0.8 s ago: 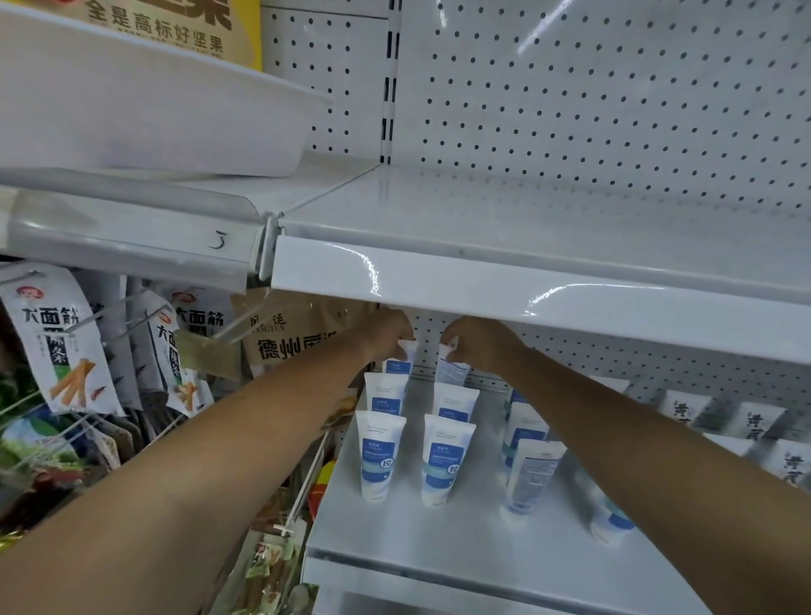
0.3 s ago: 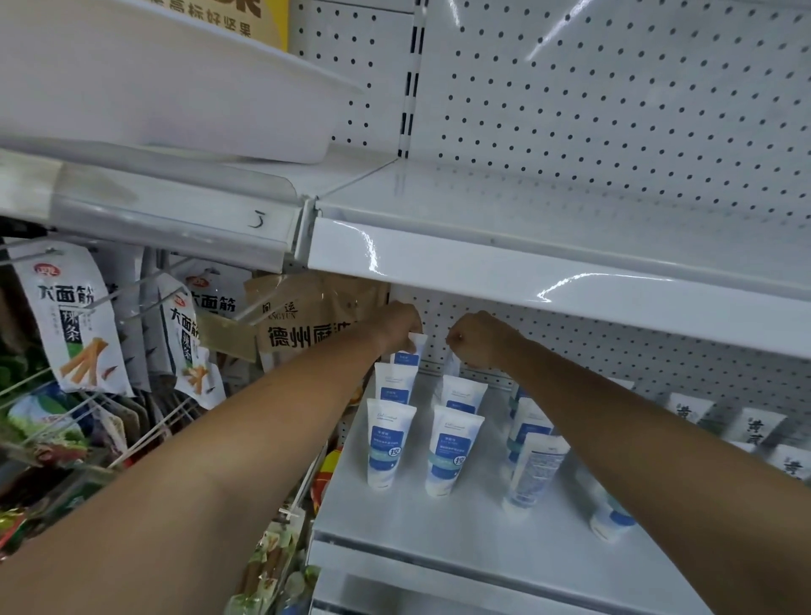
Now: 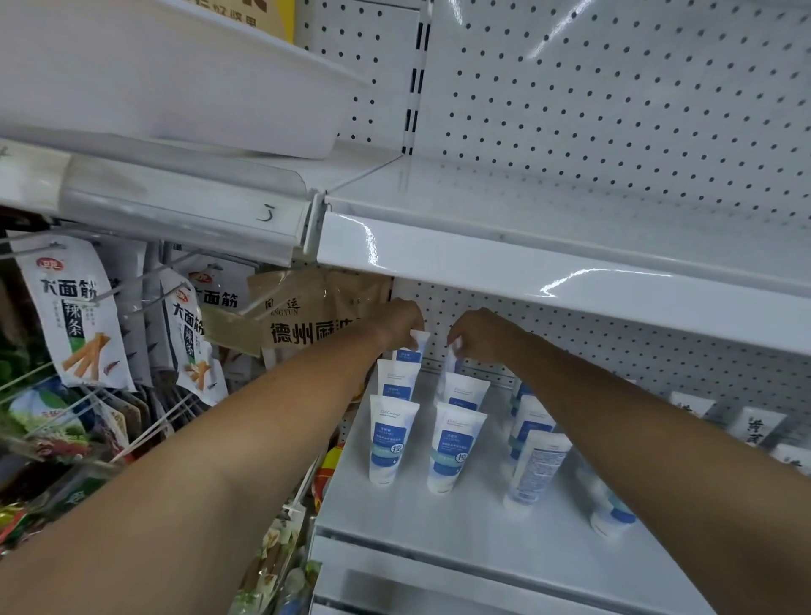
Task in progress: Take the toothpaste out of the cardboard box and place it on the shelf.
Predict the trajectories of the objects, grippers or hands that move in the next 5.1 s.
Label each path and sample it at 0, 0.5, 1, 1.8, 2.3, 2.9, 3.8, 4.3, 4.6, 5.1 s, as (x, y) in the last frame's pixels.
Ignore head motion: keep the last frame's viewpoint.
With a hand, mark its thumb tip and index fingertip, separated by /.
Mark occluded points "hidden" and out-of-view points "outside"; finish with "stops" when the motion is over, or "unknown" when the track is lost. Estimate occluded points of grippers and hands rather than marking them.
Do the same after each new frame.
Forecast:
white and blue tube: (450, 363) (462, 364) (461, 364) (467, 362) stops
left hand: (417, 345)/(418, 327) (417, 345)/(417, 330) (414, 345)/(415, 340) (423, 338)/(429, 320) (497, 357)/(498, 342) (507, 398)/(499, 397) (447, 437)/(451, 421) (468, 435)/(476, 410) (468, 435)/(474, 413) (467, 435)/(470, 413)
right hand: (458, 358)/(449, 343) (457, 353)/(459, 329) (460, 365)/(459, 339) (472, 358)/(473, 332) (521, 347)/(519, 336) (566, 404)/(557, 398) (560, 447)/(541, 428) (554, 440)/(544, 424) (550, 438)/(539, 414) (546, 439)/(529, 429)

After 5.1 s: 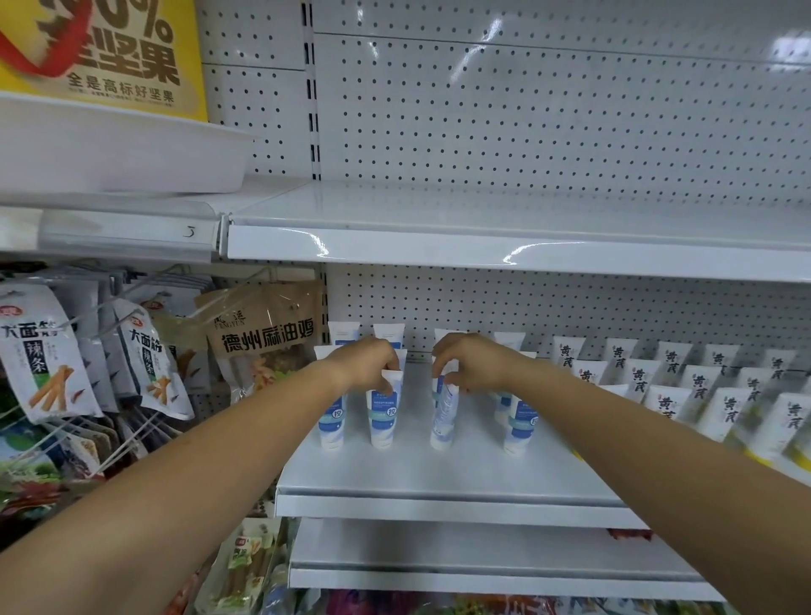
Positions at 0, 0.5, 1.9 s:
right hand: (447, 381)/(435, 377) (445, 388)/(435, 383) (451, 393)/(449, 387)

